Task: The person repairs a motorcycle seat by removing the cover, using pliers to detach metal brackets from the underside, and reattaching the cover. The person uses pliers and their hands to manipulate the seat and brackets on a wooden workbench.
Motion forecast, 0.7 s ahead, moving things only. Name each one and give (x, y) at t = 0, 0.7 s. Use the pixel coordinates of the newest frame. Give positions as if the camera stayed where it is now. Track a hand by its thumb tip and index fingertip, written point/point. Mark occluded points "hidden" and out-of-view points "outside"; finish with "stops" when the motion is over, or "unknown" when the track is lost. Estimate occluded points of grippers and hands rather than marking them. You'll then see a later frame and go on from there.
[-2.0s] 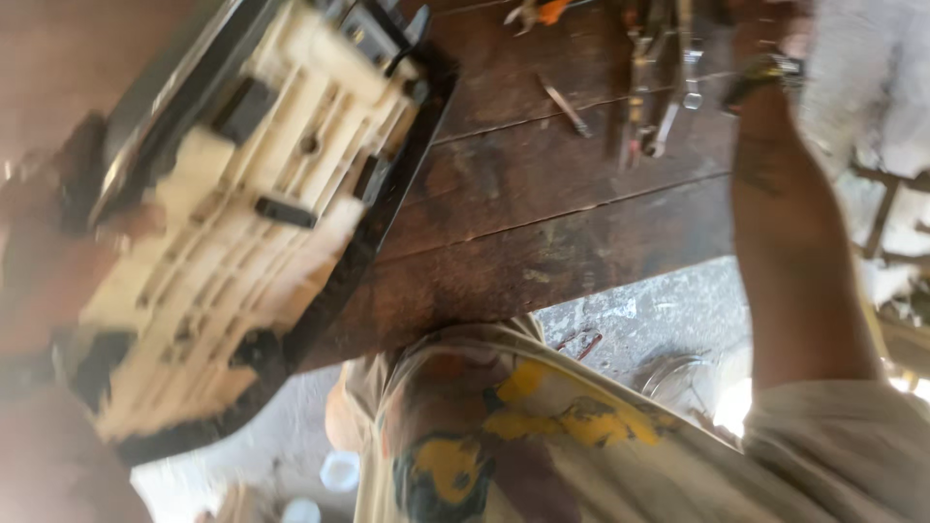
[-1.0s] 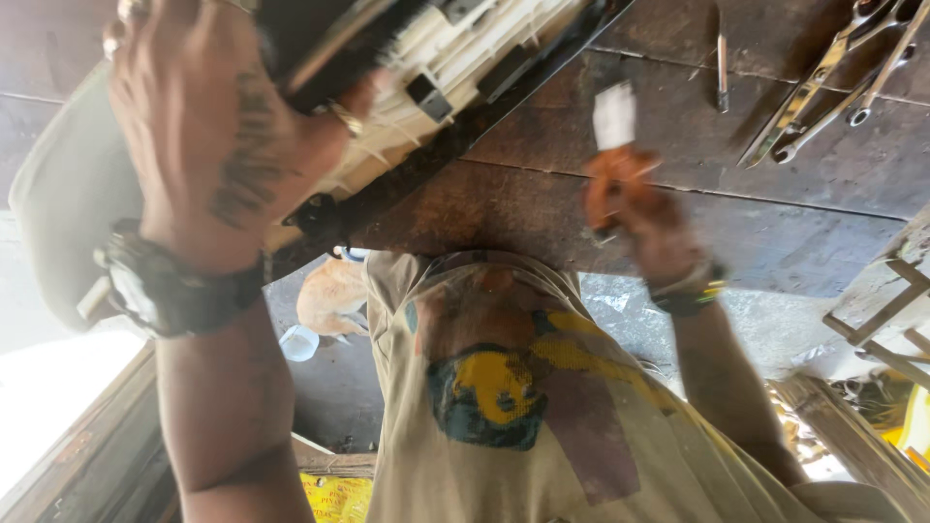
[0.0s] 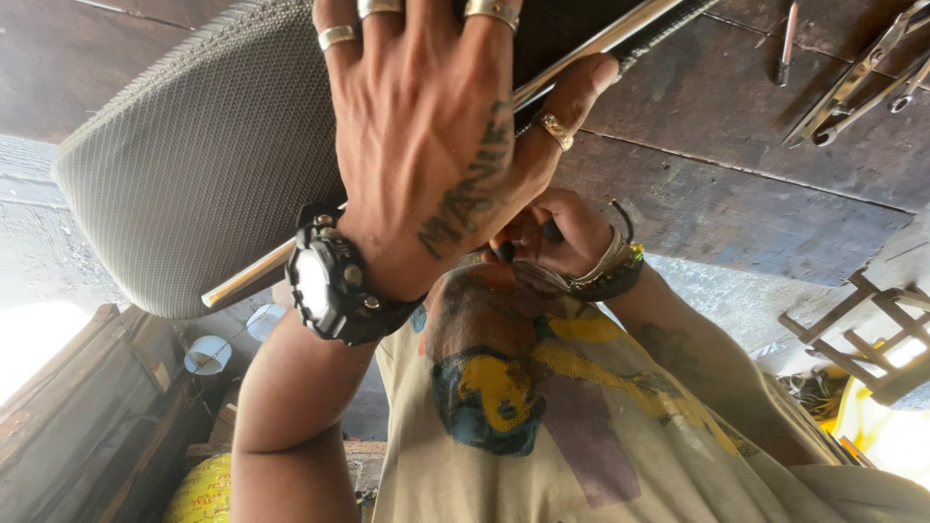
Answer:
black motorcycle seat: (352, 105) (371, 119)
right hand: (525, 197)/(510, 213) (516, 190)/(481, 210)

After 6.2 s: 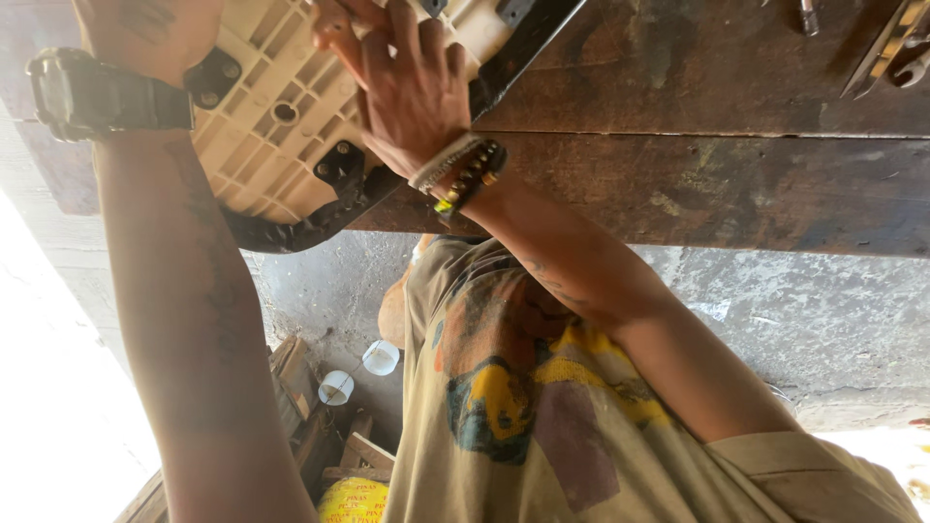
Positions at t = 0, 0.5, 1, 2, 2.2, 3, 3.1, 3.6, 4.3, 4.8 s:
right hand: (370, 53)/(371, 38) (671, 114)/(718, 89) outside (400, 4)/(383, 41) (400, 33)/(388, 56) (422, 31)/(395, 37) (429, 41)/(395, 46) (386, 35)/(373, 61) (392, 38)/(388, 66) (397, 31)/(376, 56)

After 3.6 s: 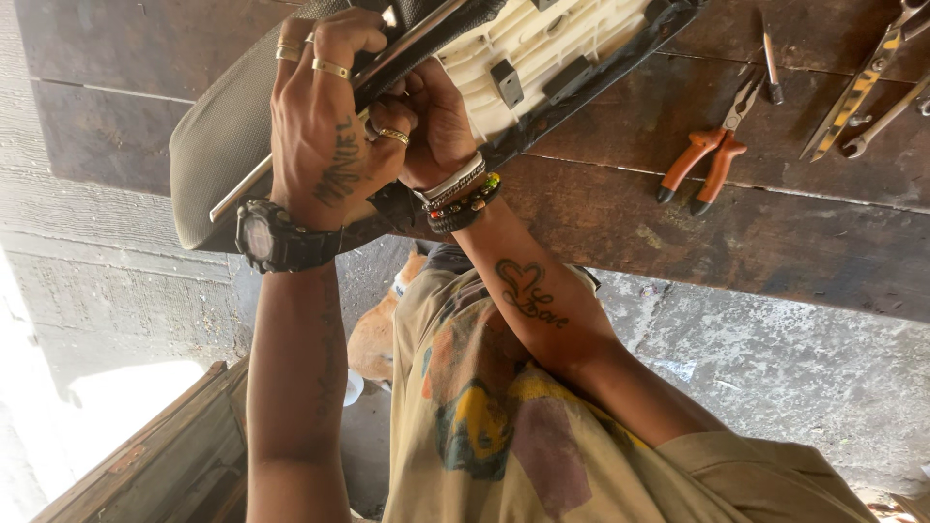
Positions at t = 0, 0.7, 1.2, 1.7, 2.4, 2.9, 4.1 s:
right hand: (415, 55)/(400, 75) (420, 58)/(413, 80) (427, 52)/(405, 70) (428, 46)/(403, 76) (422, 54)/(399, 69) (428, 48)/(400, 66) (430, 44)/(408, 63)

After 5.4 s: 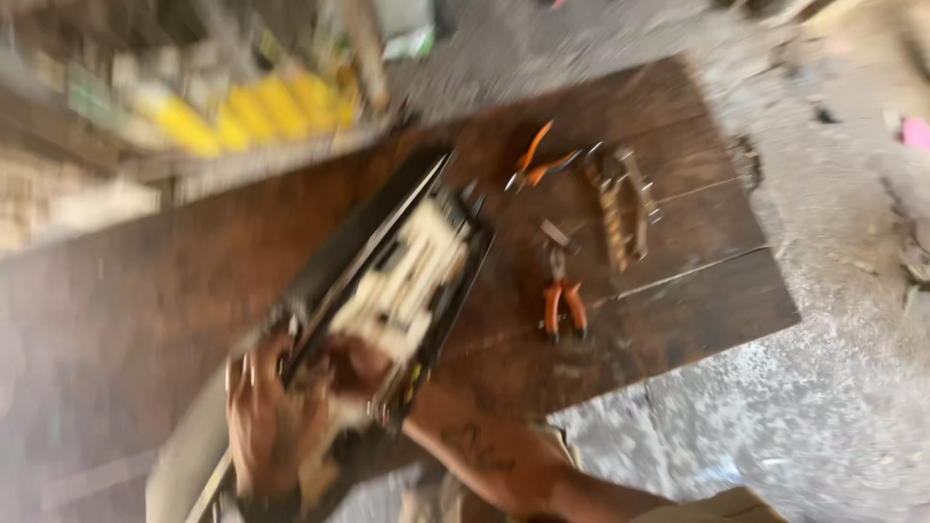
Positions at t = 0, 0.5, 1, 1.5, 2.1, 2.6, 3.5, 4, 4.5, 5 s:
black motorcycle seat: (341, 334) (360, 317) (360, 315) (347, 318) (349, 323) (359, 344) (325, 345) (326, 345) (275, 333) (284, 330)
left hand: (319, 370)/(286, 337) (315, 358)/(294, 325) (324, 356)/(303, 313) (323, 355)/(297, 307) (331, 374)/(309, 320) (327, 375)/(328, 324) (362, 327)/(328, 329) (341, 352)/(326, 343) (338, 264)/(309, 299) (347, 320)/(307, 311)
right hand: (319, 336)/(309, 347) (322, 323)/(315, 331) (330, 324)/(323, 327) (341, 326)/(323, 326) (350, 325)/(361, 338) (372, 336)/(394, 359) (394, 327)/(409, 351) (377, 328)/(404, 354) (333, 340)/(333, 343) (331, 414)/(357, 398)

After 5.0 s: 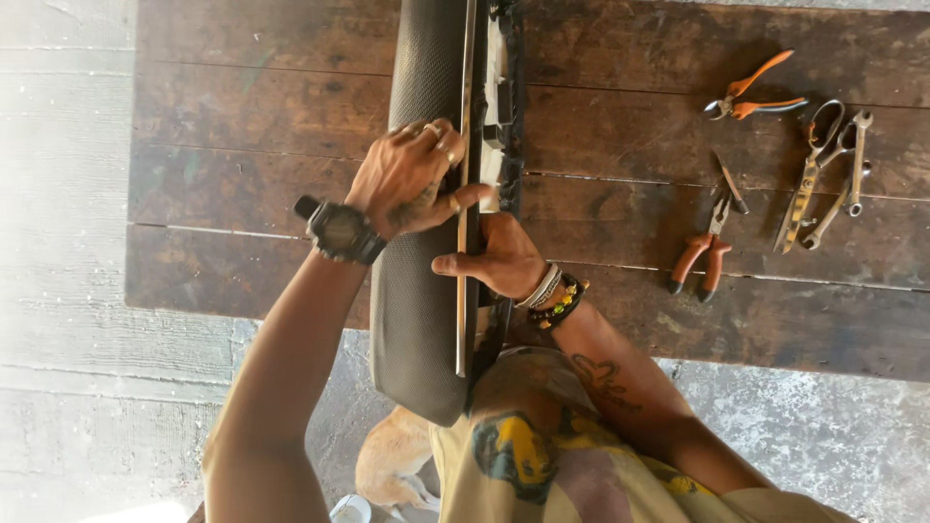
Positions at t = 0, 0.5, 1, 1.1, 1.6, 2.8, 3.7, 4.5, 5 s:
black motorcycle seat: (443, 167) (518, 155) (517, 152) (520, 154) (511, 150) (490, 181) (465, 177) stops
black seat strap with metal end: hidden hidden hidden hidden hidden (371, 310) (433, 204) (504, 160) (509, 165)
left hand: (486, 184)/(449, 159) (527, 106)/(512, 96) (546, 192)/(551, 136) (542, 195)/(548, 135) (556, 166)/(541, 158) (313, 335)/(317, 367) (416, 222)/(417, 214) (502, 192)/(527, 182) (504, 196)/(535, 187)
right hand: (438, 267)/(459, 262) (533, 212)/(550, 181) (572, 198)/(619, 178) (576, 194)/(624, 177) (587, 189)/(631, 175) (598, 170)/(591, 149) (629, 109)/(613, 103) (547, 156)/(525, 144) (565, 160)/(539, 143)

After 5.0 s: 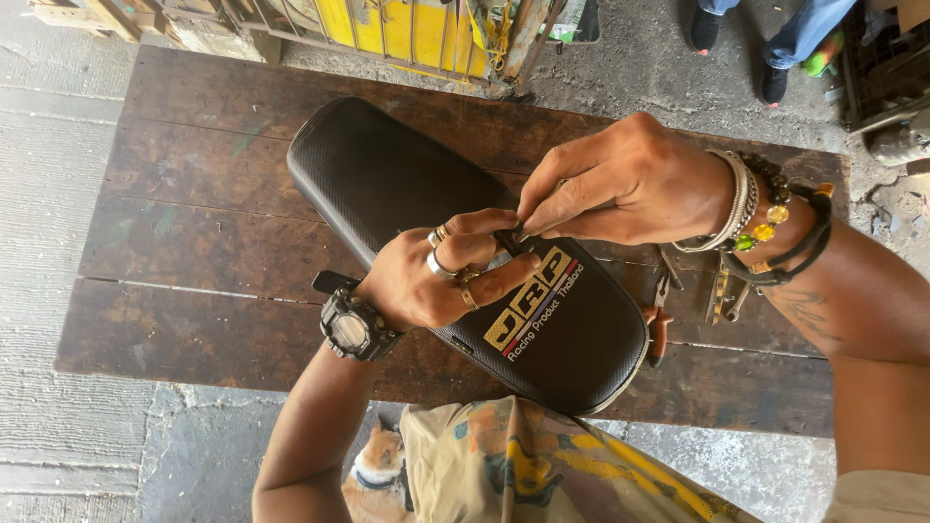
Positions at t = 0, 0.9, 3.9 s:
black motorcycle seat: (465, 250) (465, 250) (587, 167)
right hand: (556, 242)/(536, 227) (630, 247)/(558, 220) (680, 106)/(672, 98)

